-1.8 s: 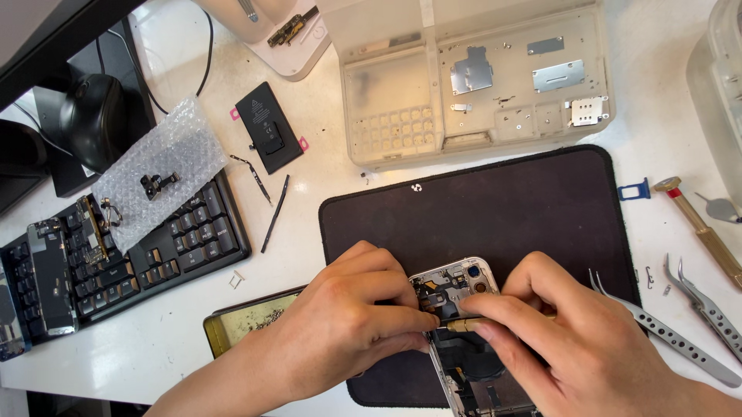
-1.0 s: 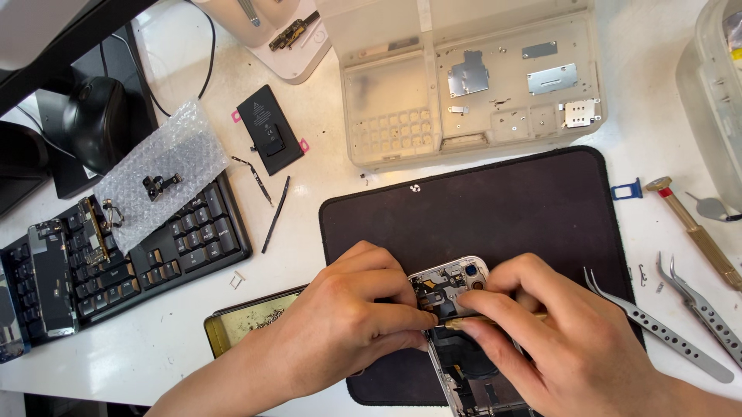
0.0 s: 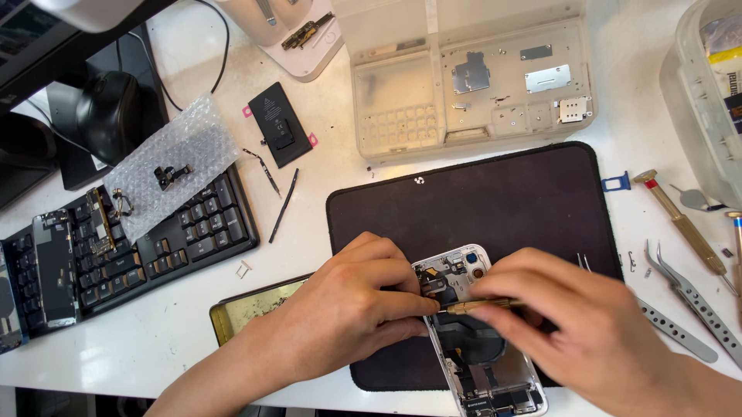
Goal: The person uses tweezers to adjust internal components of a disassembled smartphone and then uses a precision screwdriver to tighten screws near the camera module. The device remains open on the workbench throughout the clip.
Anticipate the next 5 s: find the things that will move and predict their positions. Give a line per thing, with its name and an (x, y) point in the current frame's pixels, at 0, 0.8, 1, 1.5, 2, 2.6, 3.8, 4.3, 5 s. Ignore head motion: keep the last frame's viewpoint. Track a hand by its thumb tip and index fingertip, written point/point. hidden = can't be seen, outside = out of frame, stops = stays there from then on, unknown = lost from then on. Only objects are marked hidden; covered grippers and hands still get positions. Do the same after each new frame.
open white smartphone housing: (479, 336) (477, 335) (477, 335) outside outside outside outside outside outside
brass precision screwdriver with black collar: (493, 305) (559, 298) (587, 309) stops
left hand: (420, 343)/(437, 312) outside outside outside/(351, 383) outside/(427, 386) outside/(423, 406) outside outside outside
right hand: (480, 320)/(482, 290) (554, 340)/(569, 323) (454, 408)/(527, 342) outside/(534, 385) outside outside/(547, 405) outside/(549, 393) outside/(549, 397) outside

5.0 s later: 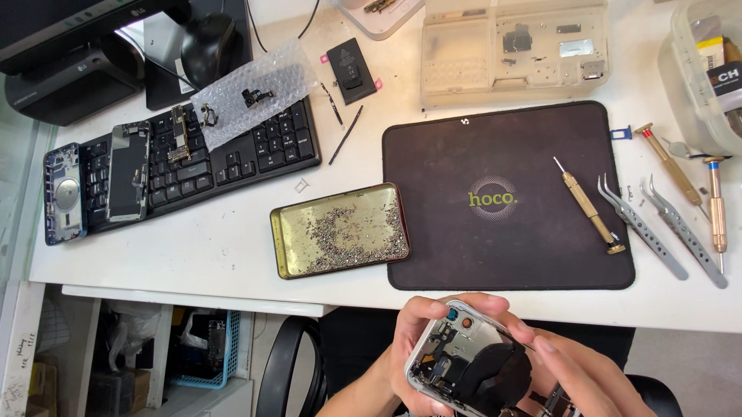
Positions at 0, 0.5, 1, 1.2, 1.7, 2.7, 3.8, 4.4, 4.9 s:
open white smartphone housing: (492, 373) (489, 367) (473, 321) (482, 311) (480, 302) stops
brass precision screwdriver with black collar: (588, 206) (588, 206) (588, 206) (592, 205) (537, 297) (516, 279) (514, 285) (540, 282) (546, 285)
left hand: (454, 409)/(440, 305) (456, 401)/(448, 293) (431, 274)/(471, 223) (443, 259)/(493, 219) (442, 251)/(492, 223) (447, 252)/(496, 229) (442, 260)/(493, 227) (443, 259)/(482, 217) (445, 262)/(490, 221)
right hand: (524, 386)/(542, 335) (523, 382)/(540, 334) (592, 270)/(627, 233) (585, 219)/(608, 201) (556, 322)/(545, 288) (518, 291)/(518, 265) (513, 297)/(515, 286) (549, 286)/(547, 276) (551, 288)/(548, 277)

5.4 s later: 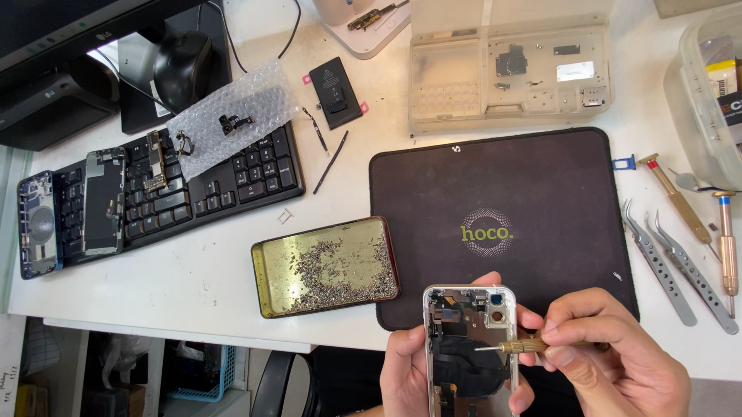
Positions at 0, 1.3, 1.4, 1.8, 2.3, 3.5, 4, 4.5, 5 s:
brass precision screwdriver with black collar: (547, 344) (510, 355) (513, 357) (509, 359) (510, 360) (533, 359) (573, 348) (519, 360) (514, 359)
right hand: (550, 345)/(549, 332) (519, 364)/(513, 353) (521, 361)/(514, 352) (518, 367)/(508, 356) (511, 366)/(505, 352) (548, 363)/(547, 344) (583, 350)/(593, 333) (520, 364)/(527, 354) (516, 367)/(519, 355)

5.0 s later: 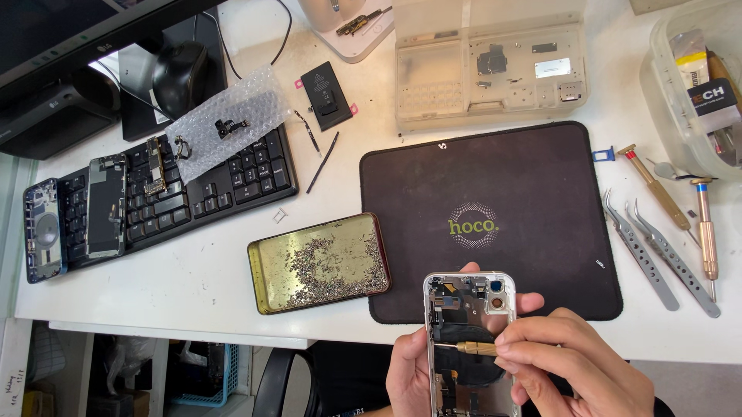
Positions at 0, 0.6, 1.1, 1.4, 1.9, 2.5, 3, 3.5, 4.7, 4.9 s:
brass precision screwdriver with black collar: (503, 350) (505, 352) (503, 349) (505, 347) (546, 345) (577, 254) (575, 242) stops
left hand: (423, 319)/(471, 266) (426, 323)/(476, 269) (425, 318)/(472, 265) (426, 322)/(472, 269) (419, 323)/(461, 264) (422, 326)/(470, 270) (413, 331)/(455, 273) (414, 334)/(457, 283) (419, 341)/(461, 283) (418, 341)/(464, 282)
right hand: (505, 357)/(507, 344) (508, 356)/(510, 341) (505, 353)/(501, 337) (503, 354)/(502, 333) (552, 346)/(567, 330) (575, 270)/(577, 259) (526, 368)/(526, 302) (491, 369)/(511, 293) (484, 371)/(513, 294) (483, 372)/(513, 292)

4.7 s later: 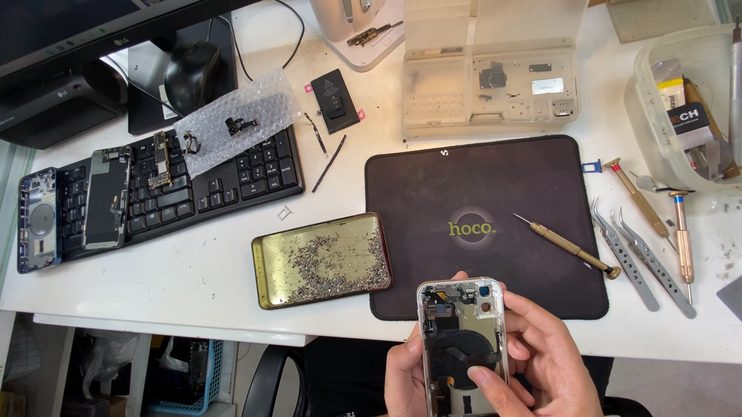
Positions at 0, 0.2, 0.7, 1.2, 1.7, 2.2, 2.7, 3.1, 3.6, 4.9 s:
open white smartphone housing: (464, 359) (463, 359) (461, 360) (459, 359) (466, 352) (481, 365) (480, 371) (476, 375) (472, 393) (499, 305)
left hand: (420, 336)/(459, 282) (420, 336)/(463, 280) (417, 337)/(461, 284) (410, 333)/(451, 278) (414, 367)/(414, 268) (444, 397)/(435, 279) (441, 404)/(434, 287) (437, 407)/(431, 295) outside/(420, 333) (432, 362)/(422, 317)
right hand: (481, 367)/(508, 294) (479, 368)/(508, 291) (479, 367)/(504, 295) (485, 371)/(507, 299) (501, 386)/(516, 296) (505, 401)/(530, 293) (502, 402)/(529, 294) (514, 390)/(527, 298) (541, 404)/(536, 328) (499, 349)/(547, 267)

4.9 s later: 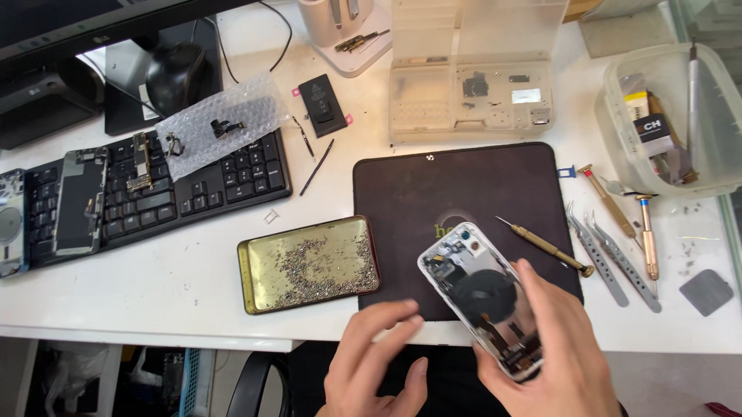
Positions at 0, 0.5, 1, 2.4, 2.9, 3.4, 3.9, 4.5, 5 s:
open white smartphone housing: (487, 301) (456, 280) (432, 282) stops
brass precision screwdriver with black collar: (545, 246) (545, 246) (559, 256) (390, 227) (367, 214) (349, 208) (349, 218) (362, 215) (356, 216)
left hand: (422, 358)/(412, 315) (429, 341)/(430, 309) (312, 301)/(300, 281) (325, 288)/(309, 270) (339, 292)/(326, 262) (341, 298)/(330, 274) (341, 300)/(329, 278) (344, 282)/(330, 266) (343, 276)/(331, 265)
right hand: (484, 343)/(530, 264) (455, 332)/(505, 267) (565, 270)/(575, 256) (419, 255)/(408, 240) (400, 244)/(390, 228) (385, 240)/(392, 186) (386, 248)/(389, 198) (394, 238)/(400, 189) (390, 244)/(395, 191)

